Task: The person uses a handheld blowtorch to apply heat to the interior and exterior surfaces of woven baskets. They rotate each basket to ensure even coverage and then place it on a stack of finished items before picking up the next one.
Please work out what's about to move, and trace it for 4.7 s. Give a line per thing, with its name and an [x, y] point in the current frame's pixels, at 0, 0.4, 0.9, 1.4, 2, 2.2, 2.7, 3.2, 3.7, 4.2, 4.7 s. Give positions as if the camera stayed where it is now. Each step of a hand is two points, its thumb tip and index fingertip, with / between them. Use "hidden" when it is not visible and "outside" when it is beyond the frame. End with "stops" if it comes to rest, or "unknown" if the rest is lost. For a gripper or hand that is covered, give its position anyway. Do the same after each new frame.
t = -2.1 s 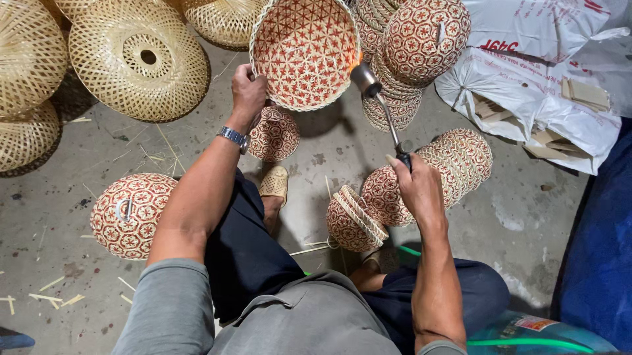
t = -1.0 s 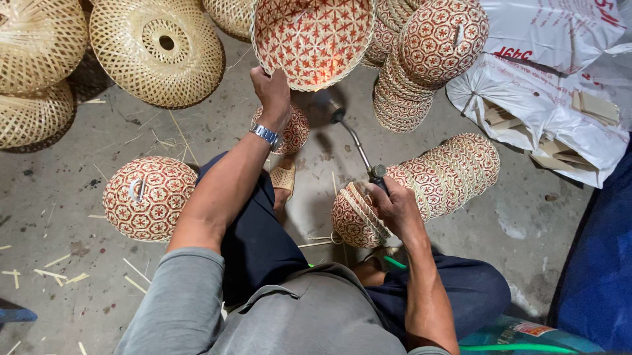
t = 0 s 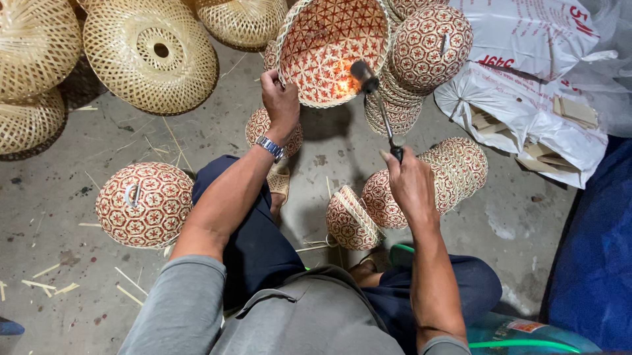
handheld gas blowtorch: [384, 114] [387, 109] [394, 98] [396, 102] [371, 139] [391, 103] [368, 128] [423, 131] [376, 143] [408, 132] [389, 138]
red-patterned woven basket: [332, 49] [334, 52] [353, 75] [354, 86] [359, 95] [355, 101] [355, 98] [316, 142] [316, 102] [314, 92] [300, 77]
left hand: [289, 82]/[279, 74] [292, 87]/[281, 70] [303, 88]/[293, 63] [302, 90]/[300, 63] [306, 98]/[312, 79] [308, 101]/[313, 82] [314, 107]/[314, 84] [318, 139]/[312, 137] [304, 86]/[300, 87] [282, 63]/[281, 75] [252, 50]/[258, 57]
right hand: [385, 155]/[393, 163] [387, 156]/[395, 163] [392, 145]/[397, 150] [395, 148]/[402, 155] [387, 168]/[395, 176] [394, 144]/[407, 144] [388, 163]/[398, 174] [427, 175]/[428, 190] [392, 181]/[396, 192] [415, 172]/[416, 189] [413, 186]/[415, 204]

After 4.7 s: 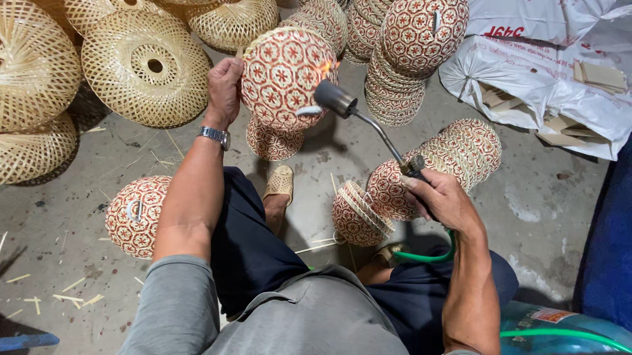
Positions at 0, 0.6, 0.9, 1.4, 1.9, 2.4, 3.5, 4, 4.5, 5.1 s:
handheld gas blowtorch: [379, 131] [389, 125] [386, 124] [396, 129] [396, 125] [372, 137] [343, 122] [363, 112] [397, 128] [403, 122]
red-patterned woven basket: [288, 79] [284, 64] [280, 67] [278, 73] [283, 86] [278, 52] [270, 55] [267, 49] [277, 54] [290, 99]
left hand: [238, 58]/[245, 64] [227, 56]/[242, 49] [224, 58]/[242, 50] [214, 49]/[230, 52] [229, 53]/[239, 63] [216, 52]/[235, 42] [231, 58]/[240, 52] [217, 59]/[228, 46] [211, 48]/[222, 42] [255, 68]/[263, 75]
right hand: [408, 178]/[413, 197] [409, 173]/[410, 192] [404, 172]/[405, 191] [421, 174]/[419, 190] [422, 165]/[423, 184] [402, 179]/[405, 196] [373, 164]/[379, 180] [385, 161]/[390, 177] [423, 168]/[417, 179] [422, 160]/[426, 181]

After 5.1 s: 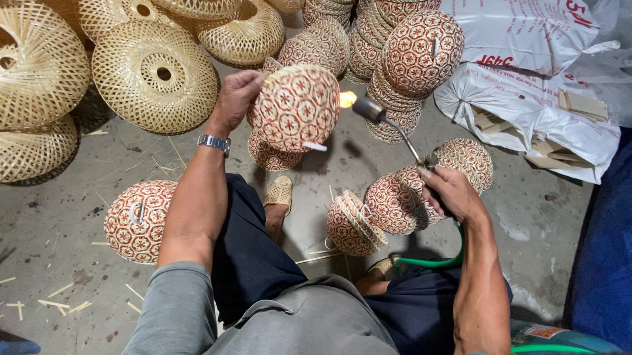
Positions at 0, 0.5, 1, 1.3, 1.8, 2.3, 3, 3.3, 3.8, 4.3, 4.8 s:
handheld gas blowtorch: [403, 135] [354, 135] [375, 135] [388, 127] [393, 143] [352, 128] [390, 124] [390, 139] [395, 131] [401, 119] [372, 124]
red-patterned woven basket: [295, 108] [293, 99] [283, 83] [288, 83] [290, 80] [293, 94] [284, 76] [284, 67] [193, 63] [84, 194] [144, 213]
left hand: [263, 78]/[270, 85] [261, 81]/[267, 79] [242, 67]/[251, 67] [241, 65]/[251, 65] [233, 64]/[243, 64] [260, 77]/[267, 75] [245, 62]/[252, 68] [243, 59]/[247, 61] [130, 85]/[131, 68] [56, 249]/[54, 231] [107, 257]/[110, 247]
right hand: [421, 172]/[424, 192] [384, 174]/[391, 190] [399, 173]/[404, 191] [411, 165]/[417, 184] [418, 180]/[417, 193] [385, 165]/[393, 181] [416, 164]/[421, 183] [409, 172]/[414, 189] [416, 177]/[417, 192] [419, 169]/[421, 182] [394, 171]/[399, 184]

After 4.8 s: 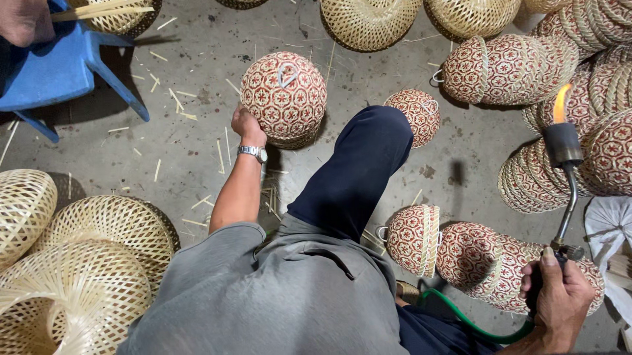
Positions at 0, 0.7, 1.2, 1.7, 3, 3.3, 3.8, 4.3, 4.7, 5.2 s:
handheld gas blowtorch: [572, 197] [562, 204] [550, 203] [546, 199] [575, 210] [568, 206] [580, 212] [539, 214] [550, 213] [529, 208]
red-patterned woven basket: [414, 116] [414, 116] [414, 116] [414, 116] [418, 122] [417, 128] [454, 132] [542, 90] [542, 65] [540, 41]
left hand: [241, 105]/[247, 99] [296, 88]/[290, 77] [286, 70]/[281, 64] [293, 86]/[272, 64] [426, 115]/[437, 110] [424, 120]/[429, 117] [460, 120]/[459, 110] [518, 40]/[490, 50] [492, 30]/[473, 45] [480, 35]/[482, 44]
right hand: [547, 253]/[536, 267] [539, 258]/[529, 271] [530, 254]/[518, 263] [527, 250]/[518, 259] [540, 252]/[531, 259] [535, 246]/[527, 254] [544, 257]/[532, 252] [521, 264]/[515, 263] [515, 261]/[506, 262] [510, 256]/[494, 265]

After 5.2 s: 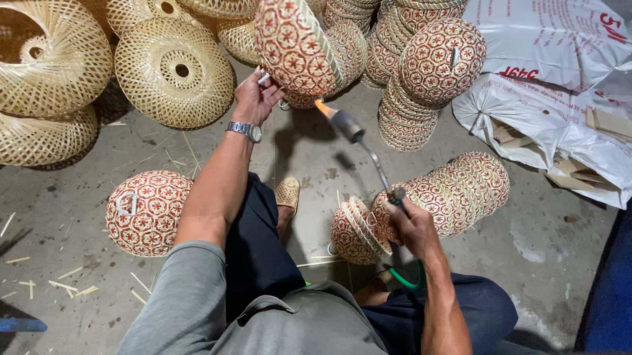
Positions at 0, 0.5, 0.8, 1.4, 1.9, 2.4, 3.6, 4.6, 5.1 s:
handheld gas blowtorch: [376, 163] [395, 155] [402, 128] [392, 130] [379, 134] [397, 134] [389, 131] [364, 153] [385, 138]
red-patterned woven basket: [296, 47] [297, 86] [310, 92] [309, 97] [310, 93] [301, 97] [298, 88] [273, 61] [290, 74]
left hand: [259, 68]/[266, 72] [253, 68]/[267, 61] [271, 71]/[286, 66] [276, 75]/[275, 80] [266, 63]/[270, 74] [253, 58]/[253, 70] [256, 54]/[249, 59] [232, 77]/[241, 83] [249, 71]/[264, 66]
right hand: [391, 206]/[390, 220] [410, 201]/[409, 216] [410, 180]/[409, 195] [401, 176]/[403, 192] [390, 178]/[395, 195] [421, 181]/[420, 199] [414, 180]/[422, 198] [387, 196]/[393, 214] [406, 184]/[406, 199]

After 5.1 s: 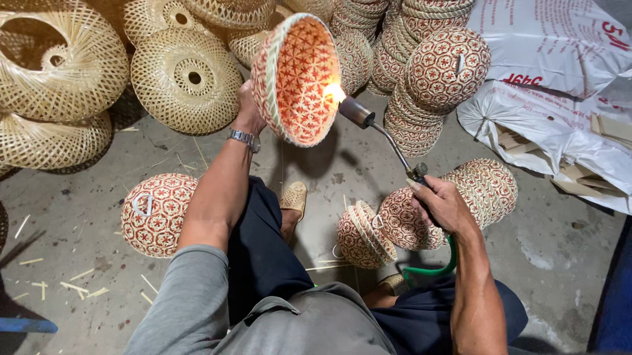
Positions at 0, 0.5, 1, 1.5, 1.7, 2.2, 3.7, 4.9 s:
handheld gas blowtorch: [391, 141] [379, 119] [370, 134] [431, 86] [443, 86] [425, 95] [380, 131] [376, 120]
red-patterned woven basket: [297, 80] [314, 98] [321, 104] [352, 120] [366, 131] [375, 172] [345, 66] [357, 75]
left hand: [259, 77]/[273, 72] [278, 84]/[296, 79] [281, 86]/[297, 85] [323, 103]/[341, 102] [334, 111]/[345, 111] [354, 135]/[356, 136] [306, 100]/[297, 85] [322, 101]/[324, 95]
right hand: [412, 185]/[413, 200] [401, 164]/[406, 176] [396, 177]/[404, 192] [401, 138]/[409, 150] [410, 141]/[419, 152] [419, 154]/[434, 156] [391, 167]/[397, 172] [382, 154]/[387, 161]

